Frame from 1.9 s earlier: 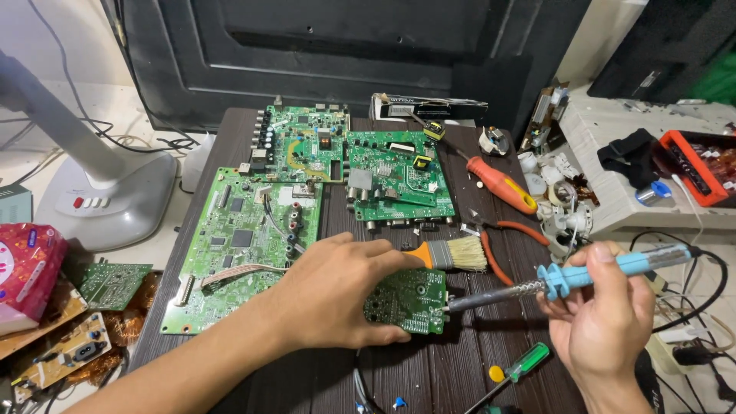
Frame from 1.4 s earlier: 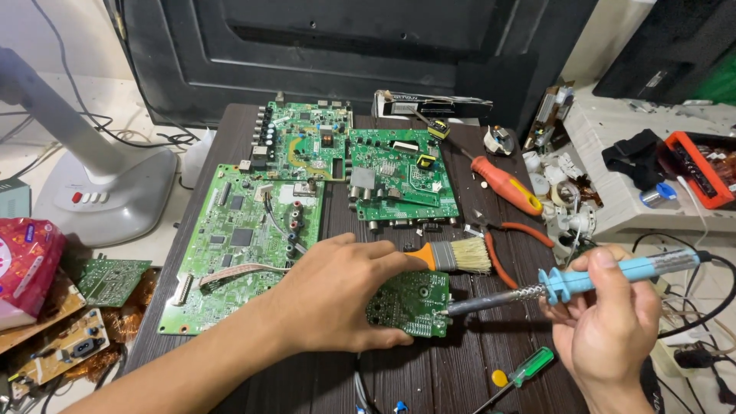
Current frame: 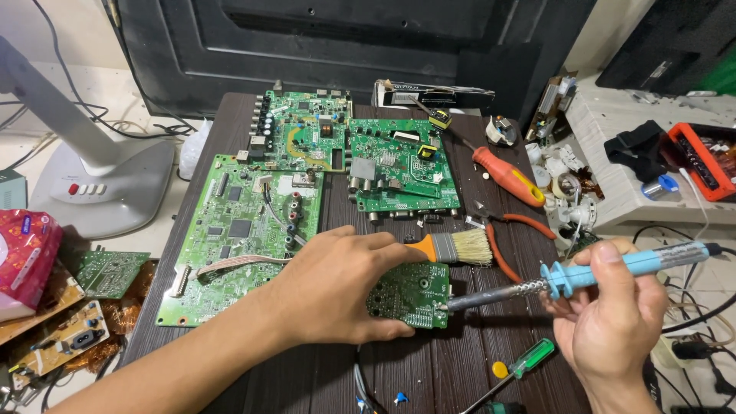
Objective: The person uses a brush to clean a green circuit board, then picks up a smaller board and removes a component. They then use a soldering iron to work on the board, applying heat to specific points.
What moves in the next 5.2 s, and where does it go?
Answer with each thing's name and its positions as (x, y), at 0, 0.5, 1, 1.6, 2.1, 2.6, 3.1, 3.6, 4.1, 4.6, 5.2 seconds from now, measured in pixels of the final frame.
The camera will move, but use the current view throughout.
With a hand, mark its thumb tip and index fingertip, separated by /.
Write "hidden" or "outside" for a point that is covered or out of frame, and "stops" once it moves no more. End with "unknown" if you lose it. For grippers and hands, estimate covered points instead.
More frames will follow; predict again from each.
blue soldering iron: (569, 278) (570, 278) (571, 278) (572, 276) (569, 278) (571, 279) (573, 278) (571, 272) (539, 231) (524, 216) (550, 241)
right hand: (605, 247)/(584, 267) (606, 246)/(584, 267) (608, 247)/(586, 269) (606, 247)/(586, 268) (606, 247)/(584, 266) (608, 248)/(587, 267) (610, 249)/(589, 269) (603, 237)/(587, 259) (551, 193)/(540, 214) (529, 177)/(526, 194) (563, 205)/(554, 223)

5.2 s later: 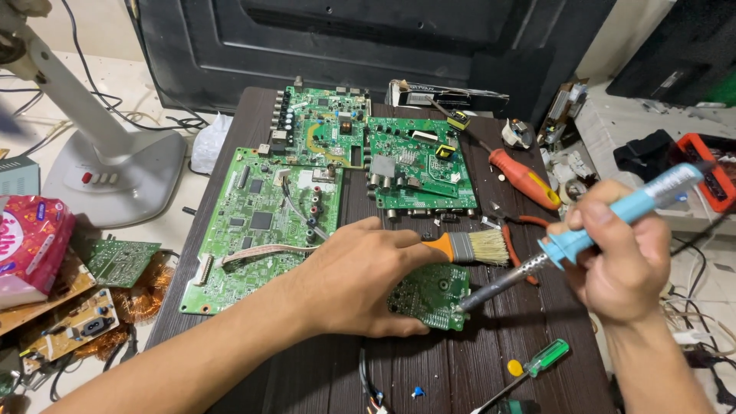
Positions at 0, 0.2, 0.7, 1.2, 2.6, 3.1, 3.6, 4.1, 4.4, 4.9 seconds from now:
blue soldering iron: (573, 243) (589, 260) (588, 274) (581, 269) (575, 265) (572, 263) (573, 264) (572, 264) (572, 264) (578, 268)
right hand: (588, 208)/(578, 225) (622, 226)/(606, 245) (625, 240)/(607, 263) (614, 236)/(596, 257) (603, 232)/(586, 253) (599, 230)/(583, 252) (600, 230)/(583, 252) (599, 230)/(581, 252) (599, 230)/(582, 250) (607, 236)/(591, 253)

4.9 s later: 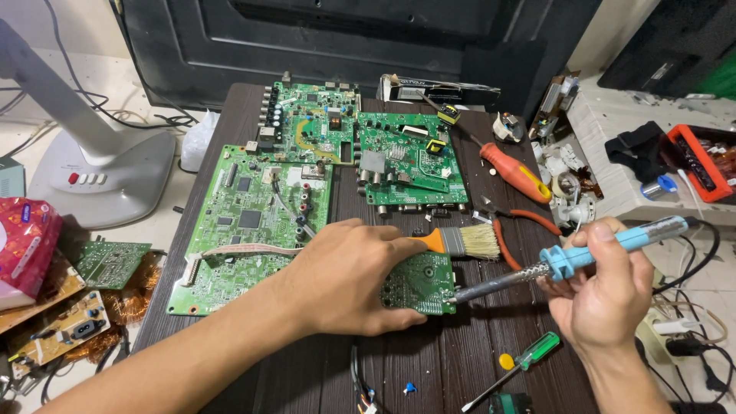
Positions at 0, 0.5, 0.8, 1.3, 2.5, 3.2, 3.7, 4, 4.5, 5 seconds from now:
small green circuit board with cables: (415, 284) (415, 282) (414, 282) (414, 278) (414, 268) (417, 267) (434, 245) (431, 239) (441, 253) (445, 251)
blue soldering iron: (568, 260) (574, 261) (571, 262) (589, 289) (585, 315) (593, 301) (606, 221) (588, 272) (571, 301) (591, 306)
left hand: (421, 322)/(425, 241) (421, 319)/(421, 240) (420, 320)/(423, 240) (430, 309)/(412, 238) (432, 296)/(394, 252) (432, 297)/(399, 244) (455, 282)/(430, 203) (455, 282)/(427, 193) (462, 294)/(437, 206) (464, 303)/(443, 204)
right hand: (596, 227)/(580, 245) (610, 230)/(589, 249) (605, 232)/(584, 249) (636, 267)/(619, 283) (639, 311)/(625, 314) (649, 289)/(636, 294) (655, 228)/(616, 223) (619, 257)/(590, 260) (595, 289)/(574, 305) (629, 320)/(627, 340)

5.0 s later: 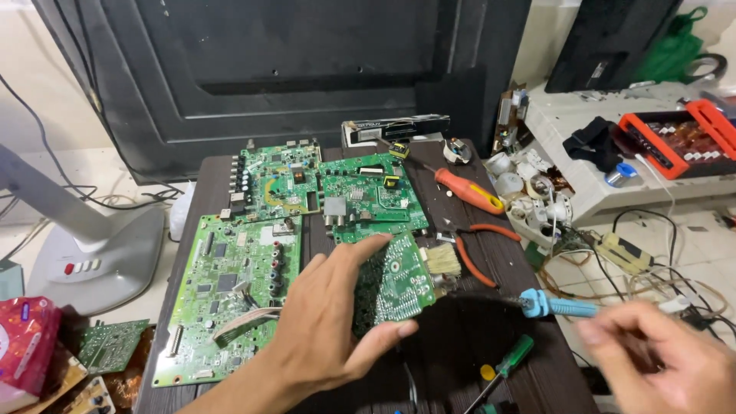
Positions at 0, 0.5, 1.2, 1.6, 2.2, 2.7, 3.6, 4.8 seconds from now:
small green circuit board with cables: (390, 282) (385, 282) (390, 288) (400, 303) (405, 307) (396, 309) (400, 304) (420, 315)
blue soldering iron: (541, 304) (541, 304) (546, 309) (532, 303) (489, 284) stops
left hand: (410, 326)/(384, 241) (400, 323)/(378, 237) (410, 327)/(387, 243) (415, 349)/(397, 256) (413, 354)/(399, 262) (405, 354)/(406, 258) (414, 341)/(402, 255) (428, 340)/(412, 270)
right hand: (576, 313)/(580, 332) (577, 279)/(576, 218) (554, 335)/(561, 312) (464, 354)/(463, 288) (448, 333)/(456, 308) (440, 337)/(449, 311) (434, 323)/(428, 305) (459, 317)/(436, 295)

